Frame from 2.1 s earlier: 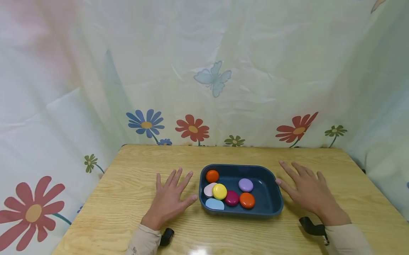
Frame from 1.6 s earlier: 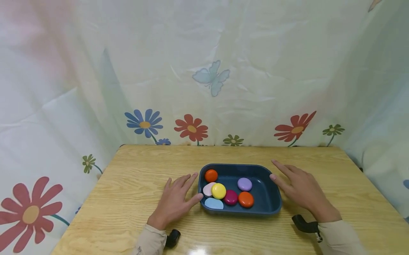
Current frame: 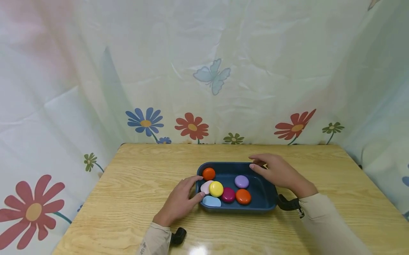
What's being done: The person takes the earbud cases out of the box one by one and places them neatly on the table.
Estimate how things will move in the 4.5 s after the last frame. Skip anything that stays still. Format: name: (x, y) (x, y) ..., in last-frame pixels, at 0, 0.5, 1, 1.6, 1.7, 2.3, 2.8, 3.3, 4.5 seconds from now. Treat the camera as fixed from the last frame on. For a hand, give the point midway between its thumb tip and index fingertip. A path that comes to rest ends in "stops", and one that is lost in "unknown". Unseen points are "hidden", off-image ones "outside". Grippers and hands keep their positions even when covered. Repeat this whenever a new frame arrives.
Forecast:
lavender round earbud case: (242, 181) (242, 181) (242, 181) (242, 181) (242, 181) (233, 182) (231, 183) (230, 183) (242, 168)
right hand: (257, 162) (252, 167) (248, 171) (250, 180) (251, 181) (243, 181) (238, 183) (237, 184) (249, 168)

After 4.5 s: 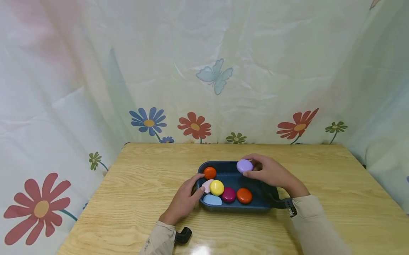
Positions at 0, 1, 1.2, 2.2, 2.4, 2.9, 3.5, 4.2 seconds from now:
lavender round earbud case: (245, 166) (275, 165) (283, 166) (286, 174) stops
right hand: (252, 167) (283, 165) (290, 166) (292, 174) (293, 173) (300, 166) (280, 161) (257, 174)

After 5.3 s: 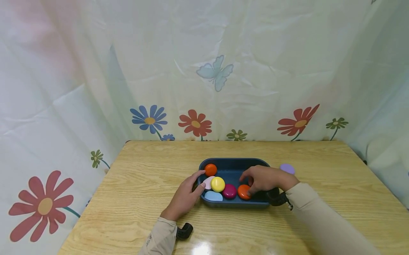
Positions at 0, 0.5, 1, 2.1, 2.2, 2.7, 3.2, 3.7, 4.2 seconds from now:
orange round earbud case: (245, 192) (244, 191) (242, 185) (250, 168) (253, 166) (261, 165) (278, 162) (294, 163) (308, 166)
right hand: (252, 189) (253, 190) (251, 183) (256, 166) (259, 165) (267, 165) (282, 160) (298, 162) (312, 163)

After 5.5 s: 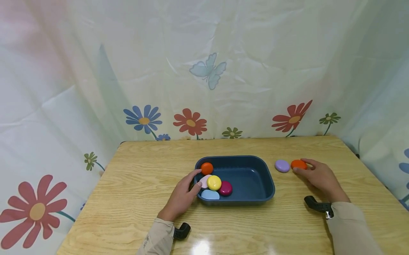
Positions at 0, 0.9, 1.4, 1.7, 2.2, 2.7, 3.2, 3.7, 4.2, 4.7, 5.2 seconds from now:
right hand: (307, 164) (313, 161) (312, 157) (301, 156) (283, 149) (260, 147) (240, 155) (228, 166) (224, 177) (223, 180) (221, 180)

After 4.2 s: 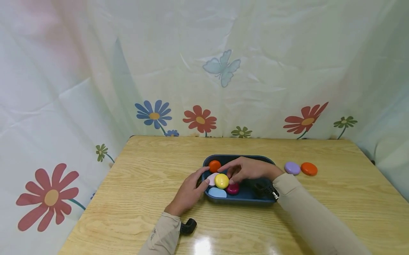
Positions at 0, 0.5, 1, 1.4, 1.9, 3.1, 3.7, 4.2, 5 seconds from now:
yellow round earbud case: (222, 181) (223, 180) (223, 180) (225, 174) (236, 165) (258, 165) (269, 165) (281, 164) (300, 172)
right hand: (233, 177) (231, 180) (230, 179) (231, 174) (243, 164) (267, 165) (277, 163) (288, 163) (308, 170)

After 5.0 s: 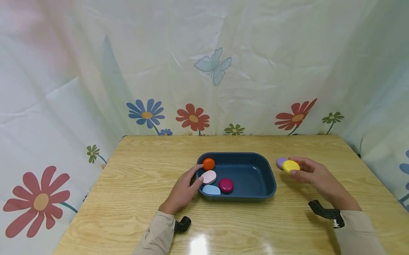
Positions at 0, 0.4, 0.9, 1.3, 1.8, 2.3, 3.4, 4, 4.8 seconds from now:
yellow round earbud case: (291, 167) (292, 173) (290, 175) stops
right hand: (299, 165) (298, 171) (297, 173) (297, 174) (299, 175) (301, 171) (286, 161) (273, 153) (242, 152)

